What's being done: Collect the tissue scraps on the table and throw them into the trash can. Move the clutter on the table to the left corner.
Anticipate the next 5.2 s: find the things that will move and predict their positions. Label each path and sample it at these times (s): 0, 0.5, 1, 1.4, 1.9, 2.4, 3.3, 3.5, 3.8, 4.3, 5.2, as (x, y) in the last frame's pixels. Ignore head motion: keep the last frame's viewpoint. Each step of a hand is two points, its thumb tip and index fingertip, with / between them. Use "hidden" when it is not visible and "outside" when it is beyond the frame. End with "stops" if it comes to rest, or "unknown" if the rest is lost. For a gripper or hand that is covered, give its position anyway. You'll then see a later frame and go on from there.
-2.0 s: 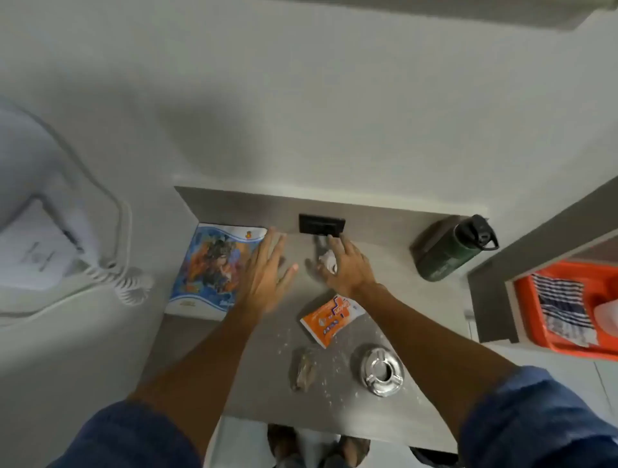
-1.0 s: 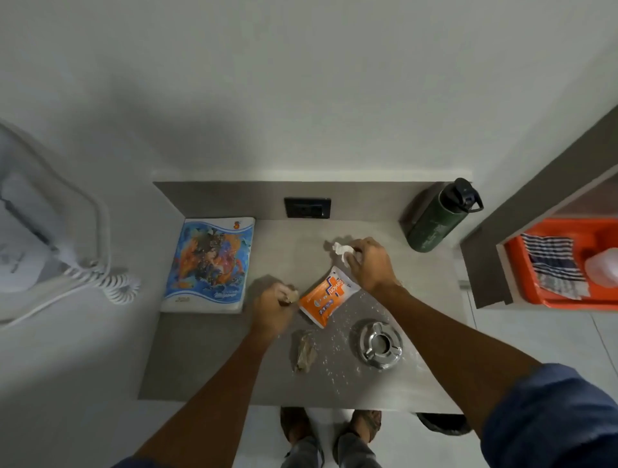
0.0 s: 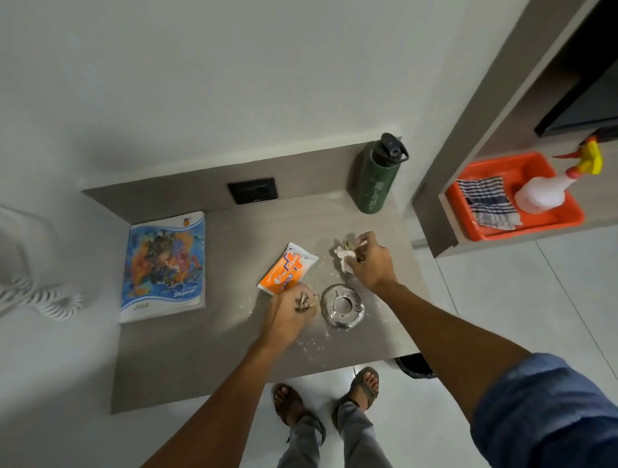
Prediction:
crumpled white tissue: (344, 258) (470, 278) (499, 346) (465, 346) (452, 336) hidden hidden hidden hidden hidden hidden
crumpled brown paper scrap: (305, 302) (424, 284) (491, 333) (447, 336) hidden hidden hidden hidden hidden hidden hidden
crumpled brown paper scrap: (351, 247) (478, 276) (505, 349) (470, 350) hidden hidden hidden hidden hidden hidden hidden
orange and white packet: (288, 269) (288, 269) (288, 269) (288, 269) (288, 269) (288, 269) (295, 263) (296, 263) (297, 263) (179, 252) (143, 254)
round steel ashtray: (342, 306) (342, 306) (342, 306) (342, 306) (342, 306) (342, 306) (340, 306) (341, 306) (338, 304) (243, 260) (188, 250)
left hand: (316, 310)/(311, 306) (437, 298)/(429, 268) (499, 342)/(499, 325) (457, 341)/(447, 325) (457, 362)/(441, 335) (486, 345)/(481, 326) (299, 276)/(289, 249) (295, 276)/(287, 249) (294, 276)/(285, 250) (186, 261)/(165, 247) (156, 260)/(131, 254)
right hand: (349, 258)/(358, 247) (468, 279)/(479, 271) (496, 349)/(505, 352) (459, 350)/(468, 351) (453, 353)/(461, 351) (490, 313)/(493, 313) (326, 328)/(337, 286) (327, 326)/(336, 282) (323, 326)/(327, 277) (228, 282)/(239, 233) (174, 271)/(189, 223)

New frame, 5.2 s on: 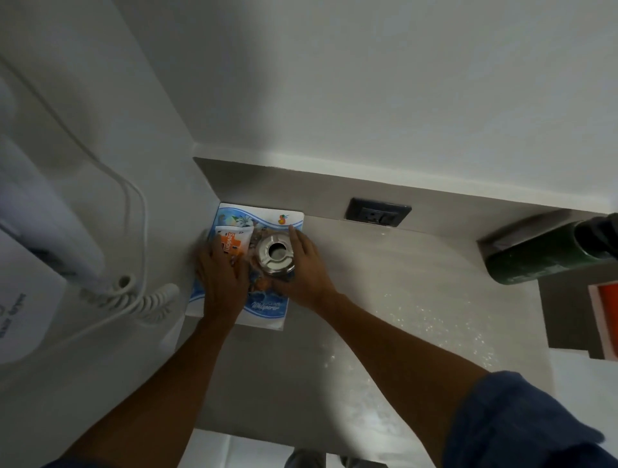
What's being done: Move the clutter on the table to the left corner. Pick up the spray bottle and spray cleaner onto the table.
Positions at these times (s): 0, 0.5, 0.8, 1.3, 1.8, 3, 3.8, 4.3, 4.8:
green water bottle: (552, 251) (552, 251) (552, 251) (552, 249) (394, 229) (315, 219) stops
left hand: (244, 258)/(218, 242) (339, 307)/(317, 278) (367, 346)/(336, 308) (350, 355)/(327, 313) (349, 352)/(326, 312) (363, 351)/(343, 312) (571, 376)/(550, 330) (575, 381)/(556, 331) (574, 381)/(549, 331)
right hand: (264, 281)/(293, 227) (386, 300)/(417, 262) (484, 313)/(530, 298) (524, 261)/(562, 249) (371, 257)/(404, 227) (380, 292)/(421, 257) outside outside outside

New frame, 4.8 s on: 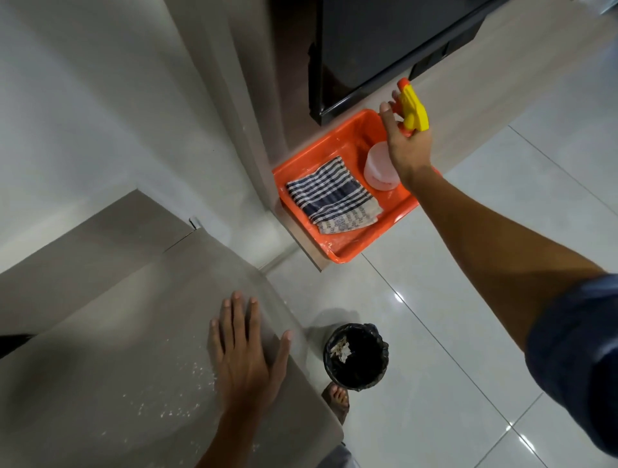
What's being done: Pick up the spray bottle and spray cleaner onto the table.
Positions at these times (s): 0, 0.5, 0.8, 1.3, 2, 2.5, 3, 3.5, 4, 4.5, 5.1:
spray bottle with yellow trigger: (390, 154) (381, 163) (362, 199) (226, 374) outside outside outside outside (251, 439) (323, 317) (385, 193)
left hand: (286, 332)/(247, 300) (285, 333)/(247, 299) (276, 334)/(246, 300) (115, 458)/(94, 420) outside outside outside outside (127, 461)/(111, 411) (245, 357)/(222, 323) (277, 332)/(241, 305)
right hand: (386, 104)/(397, 98) (395, 106)/(383, 106) (356, 146)/(341, 148) (118, 360)/(111, 337) outside outside outside outside (167, 452)/(191, 405) (296, 288)/(287, 272) (386, 131)/(386, 128)

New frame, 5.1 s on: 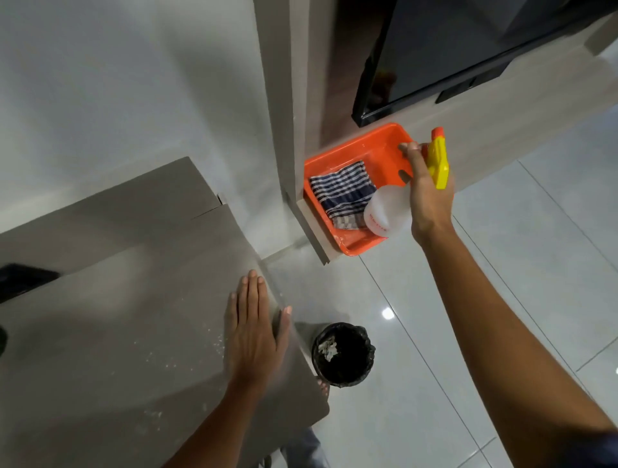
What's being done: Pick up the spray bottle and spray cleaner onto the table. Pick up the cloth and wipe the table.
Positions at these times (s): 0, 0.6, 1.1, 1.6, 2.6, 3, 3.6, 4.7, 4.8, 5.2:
spray bottle with yellow trigger: (399, 201) (410, 170) stops
blue and white checked cloth: (343, 195) (343, 195) (343, 195) (348, 192) (308, 291) (244, 379) (167, 326) (148, 369) (110, 387) (73, 453)
left hand: (283, 308)/(254, 279) (282, 308)/(254, 280) (284, 308)/(254, 279) (283, 307)/(255, 279) (271, 321)/(258, 290) (76, 399)/(59, 376) outside outside outside outside
right hand: (413, 142)/(412, 140) (413, 110)/(422, 113) (395, 174)/(397, 189) (323, 207)/(334, 172) (335, 273)/(301, 256) (237, 358)/(238, 339) (141, 326)/(157, 288) (122, 375)/(142, 332) (82, 399)/(99, 353) outside/(49, 430)

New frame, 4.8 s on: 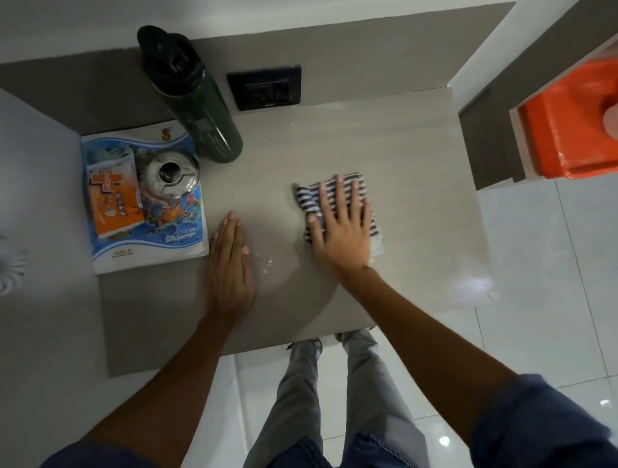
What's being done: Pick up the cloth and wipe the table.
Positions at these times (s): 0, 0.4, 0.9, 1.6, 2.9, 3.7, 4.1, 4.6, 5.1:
blue and white checked cloth: (338, 212) (297, 253) (375, 280) (298, 238) (347, 189) (342, 307) (467, 250) (381, 147) (318, 258)
left hand: (241, 247)/(234, 220) (239, 247)/(233, 221) (244, 247)/(234, 220) (230, 244)/(221, 215) stops
right hand: (313, 214)/(327, 183) (274, 263)/(276, 230) (352, 290)/(364, 255) (271, 247)/(282, 212) (321, 186)/(341, 158) (329, 324)/(329, 288) (461, 249)/(480, 226) (357, 138)/(377, 115) (297, 268)/(297, 233)

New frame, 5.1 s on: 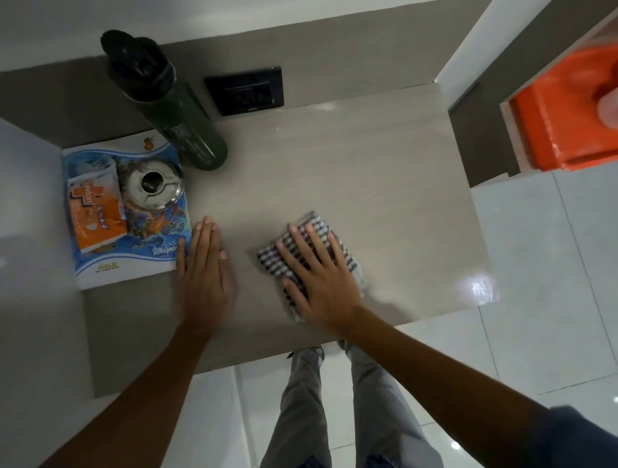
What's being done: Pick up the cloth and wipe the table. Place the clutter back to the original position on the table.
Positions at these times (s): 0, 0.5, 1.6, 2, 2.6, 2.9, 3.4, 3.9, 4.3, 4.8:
blue and white checked cloth: (309, 263) (446, 275) (562, 241) outside outside (550, 110) (563, 116) stops
left hand: (218, 252)/(207, 223) (220, 253)/(209, 225) (357, 231)/(335, 202) (454, 207)/(434, 175) (471, 200)/(457, 162) (473, 198)/(459, 162) (473, 198)/(459, 161) (466, 197)/(448, 165) (331, 228)/(307, 201) (272, 260)/(240, 232)
right hand: (287, 275)/(286, 239) (427, 273)/(440, 243) (585, 244)/(554, 220) outside outside (535, 108)/(543, 87) (563, 99)/(561, 89) (590, 109)/(586, 89) (423, 123)/(424, 98) (181, 159)/(209, 76)

